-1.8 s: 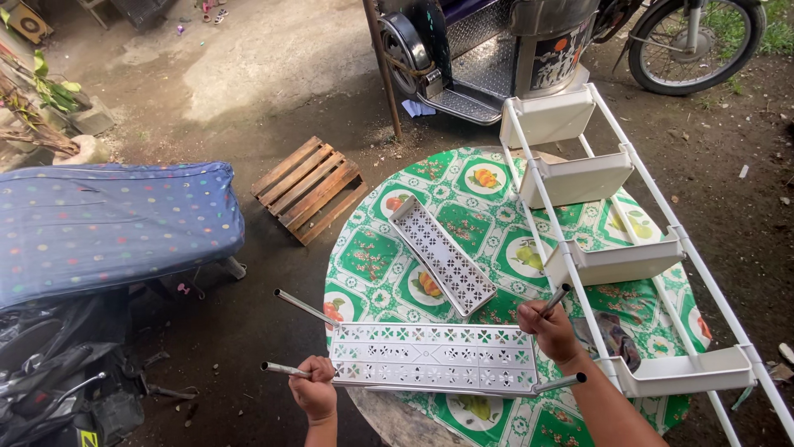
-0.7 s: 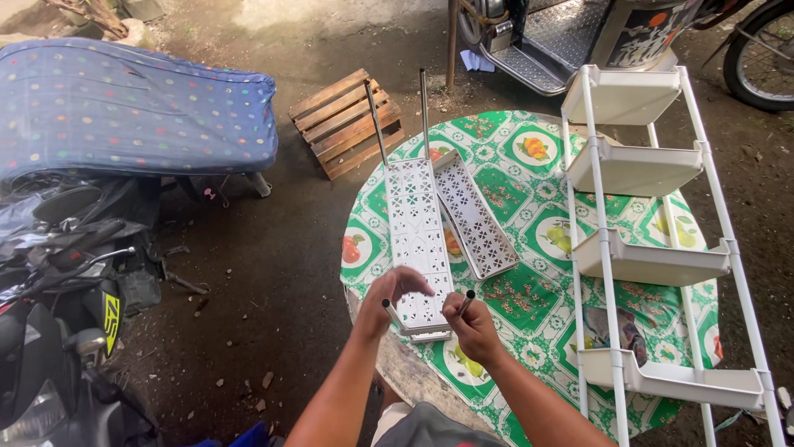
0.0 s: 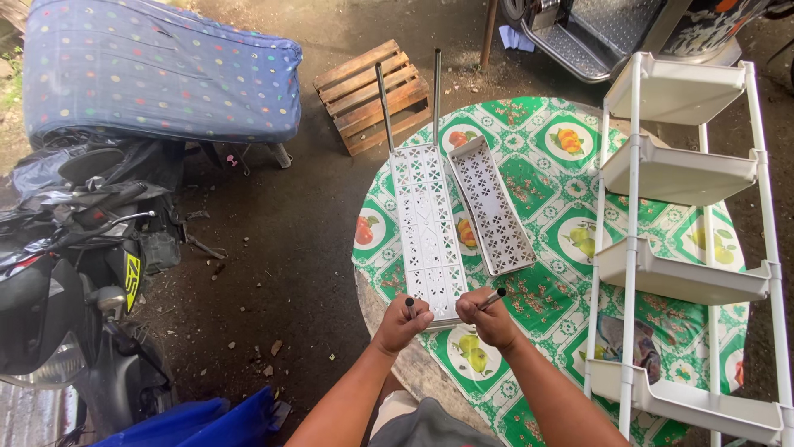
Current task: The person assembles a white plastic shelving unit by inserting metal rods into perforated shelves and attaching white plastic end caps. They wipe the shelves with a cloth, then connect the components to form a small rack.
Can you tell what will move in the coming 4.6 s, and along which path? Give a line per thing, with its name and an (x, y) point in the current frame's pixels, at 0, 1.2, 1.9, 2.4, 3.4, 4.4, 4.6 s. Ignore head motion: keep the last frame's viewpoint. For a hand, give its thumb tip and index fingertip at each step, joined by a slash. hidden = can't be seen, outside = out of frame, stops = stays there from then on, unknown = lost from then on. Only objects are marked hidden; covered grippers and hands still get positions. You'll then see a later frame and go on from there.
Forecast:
white perforated rack with metal rods: (427, 236) (417, 267) (490, 280) (486, 286) (481, 286) (468, 273) (462, 270)
left hand: (430, 313)/(410, 325) (298, 297)/(296, 308) (406, 212)/(402, 198) (378, 267)/(383, 270) (390, 269)/(368, 275) (395, 282)/(377, 290) (399, 283)/(381, 288)
right hand: (462, 301)/(474, 319) (503, 301)/(533, 273) (604, 314)/(588, 322) (622, 321)/(603, 340) (605, 320)/(598, 344) (500, 208)/(515, 203) (483, 190)/(495, 185)

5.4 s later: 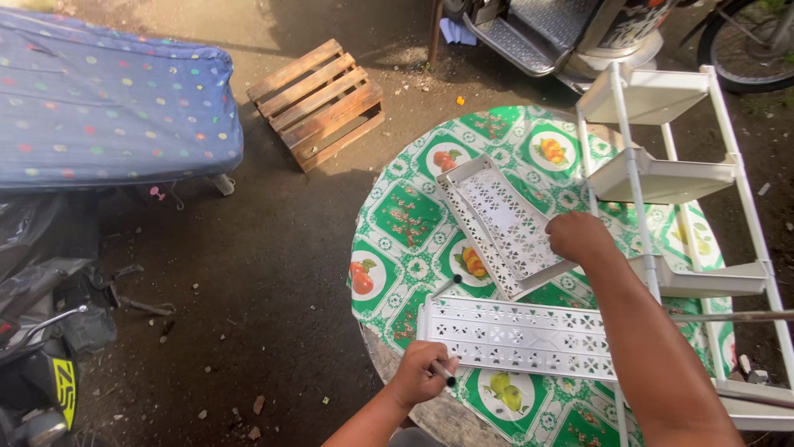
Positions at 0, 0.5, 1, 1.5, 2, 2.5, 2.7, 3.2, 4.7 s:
white perforated rack with metal rods: (527, 338) outside stops
white perforated shelf tray: (506, 226) (609, 314) (537, 362) (550, 337) (521, 359) (531, 366) (578, 412) (573, 411) (512, 356)
gray cloth: (668, 356) (668, 356) (668, 356) (668, 356) (656, 349) outside outside (785, 435) (569, 446)
left hand: (457, 362)/(439, 367) (462, 398)/(444, 397) (563, 410)/(526, 342) (578, 415)/(558, 331) (546, 444)/(511, 357) (547, 433)/(527, 366) outside/(577, 402) outside/(569, 414) (527, 442)/(508, 371)
right hand: (552, 242)/(550, 237) (644, 411)/(625, 388) outside/(606, 440) outside (652, 363)/(656, 356) outside (722, 424)/(788, 425) (649, 382)/(693, 354) outside

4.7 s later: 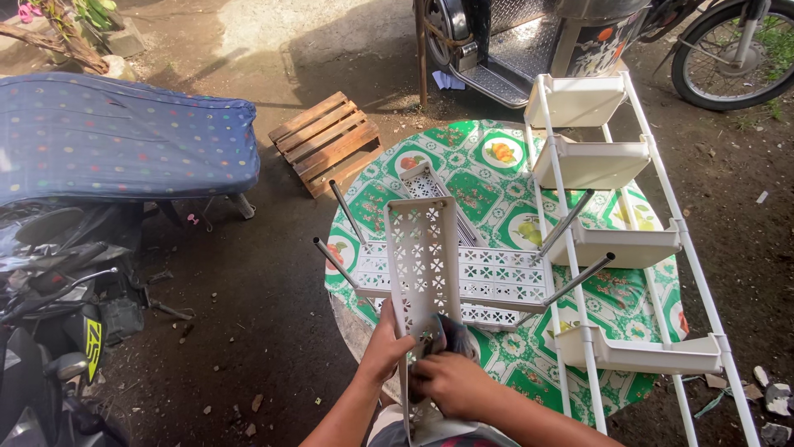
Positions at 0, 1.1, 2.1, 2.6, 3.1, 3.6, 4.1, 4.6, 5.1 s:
white perforated shelf tray: (426, 296) (453, 316) (444, 192) (473, 184) (468, 174) (475, 169) (481, 163) (496, 158) (515, 169)
gray cloth: (449, 340) (477, 220) (467, 258) (480, 283) (486, 280) (500, 305) (510, 300) (540, 288) (521, 294)
left hand: (414, 337)/(407, 291) (437, 345)/(425, 305) (425, 203)/(423, 181) (442, 199)/(439, 180) (439, 198)/(433, 174) (444, 220)/(431, 184) (459, 222)/(432, 184) (485, 225)/(442, 184) (485, 238)/(457, 192)
right hand: (429, 390)/(410, 382) (470, 237)/(461, 226) (474, 269)/(470, 250) (451, 308)/(434, 295) (444, 313)/(435, 301) (439, 316)/(439, 311) (455, 295)/(450, 284) (476, 267)/(477, 257) (463, 279)/(466, 269)

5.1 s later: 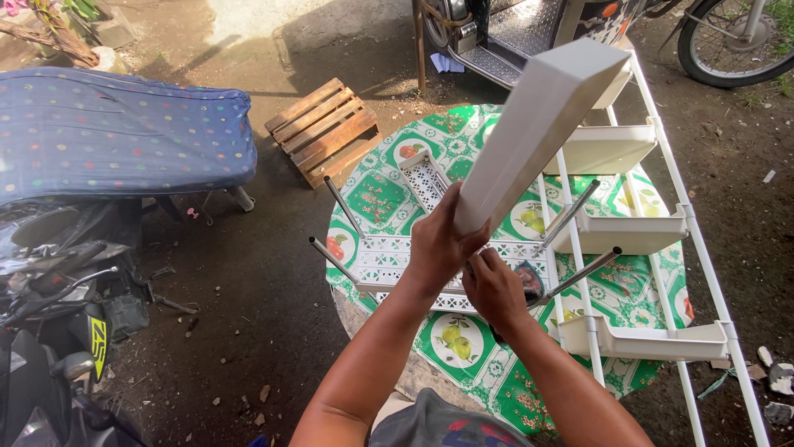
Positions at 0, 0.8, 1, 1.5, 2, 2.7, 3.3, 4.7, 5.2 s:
white perforated shelf tray: (521, 155) (520, 157) (529, 160) (540, 153) (559, 154) (560, 152) (565, 155) (457, 263) (420, 220)
gray cloth: (526, 283) (512, 293) (521, 301) (519, 281) (530, 274) (532, 279) (496, 321) (454, 227) (412, 320)
left hand: (490, 228)/(460, 181) (493, 227)/(470, 177) (501, 229)/(477, 176) (514, 216)/(492, 162) (524, 219)/(508, 162) (525, 221)/(509, 163) (523, 219)/(508, 164) (469, 272)/(493, 285) (425, 218)/(452, 228)
right hand: (467, 268)/(469, 259) (458, 268)/(453, 245) (466, 281)/(467, 271) (465, 268)/(452, 254) (474, 277)/(466, 260) (481, 271)/(469, 261) (469, 274)/(464, 264) (454, 214)/(454, 204) (409, 325)/(408, 315)

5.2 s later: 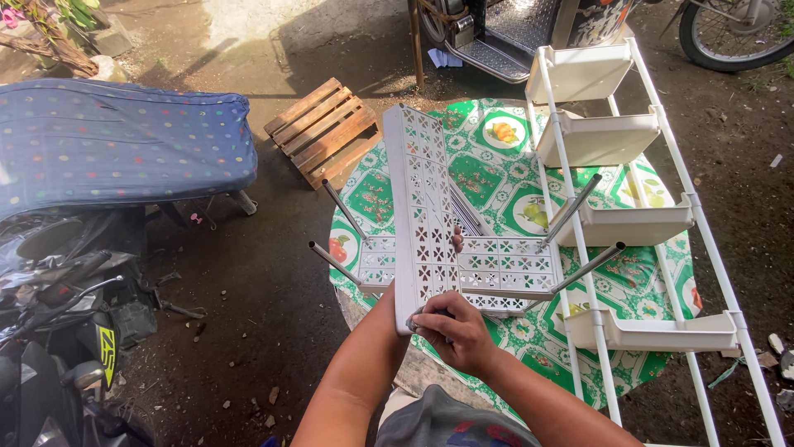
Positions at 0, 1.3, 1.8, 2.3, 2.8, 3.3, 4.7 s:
white perforated shelf tray: (424, 221) (452, 252) (479, 254) (422, 241) (411, 234) (474, 159) (488, 269)
gray cloth: (419, 323) (521, 233) (567, 265) (461, 271) (474, 351) (503, 306) (544, 152)
left hand: (429, 218)/(457, 228) (429, 247)/(422, 246) (463, 252)/(455, 248) (451, 232)/(472, 226) (421, 224)/(442, 209) (479, 270)/(441, 227) (435, 318)/(462, 304)
right hand: (417, 328)/(415, 318) (536, 167)/(538, 159) (564, 201)/(557, 186) (471, 217)/(461, 206) (466, 310)/(461, 285) (522, 270)/(520, 251) (569, 95)/(575, 74)

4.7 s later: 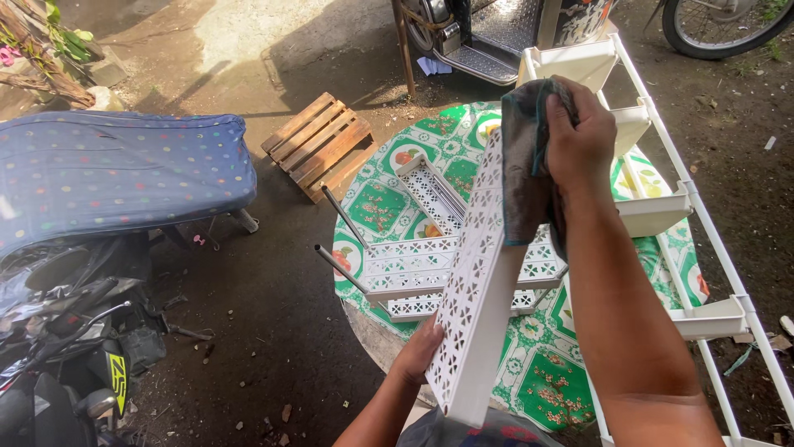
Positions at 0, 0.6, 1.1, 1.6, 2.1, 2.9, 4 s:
white perforated shelf tray: (486, 273) (440, 208) (452, 194) (537, 306) (505, 374) (473, 219) (465, 184)
gray cloth: (531, 155) (437, 362) (523, 384) (523, 392) stops
left hand: (436, 325)/(463, 310) (415, 278)/(445, 281) (407, 274)/(411, 261) (406, 336)/(419, 314) (367, 364)/(392, 323) (324, 214)/(316, 189) (300, 243)/(320, 259)
right hand: (552, 100)/(555, 80) (451, 350)/(438, 311) (527, 403)/(525, 363) (678, 367)/(763, 281) (641, 434)/(668, 357) (603, 268)/(640, 203) (583, 246)/(610, 194)

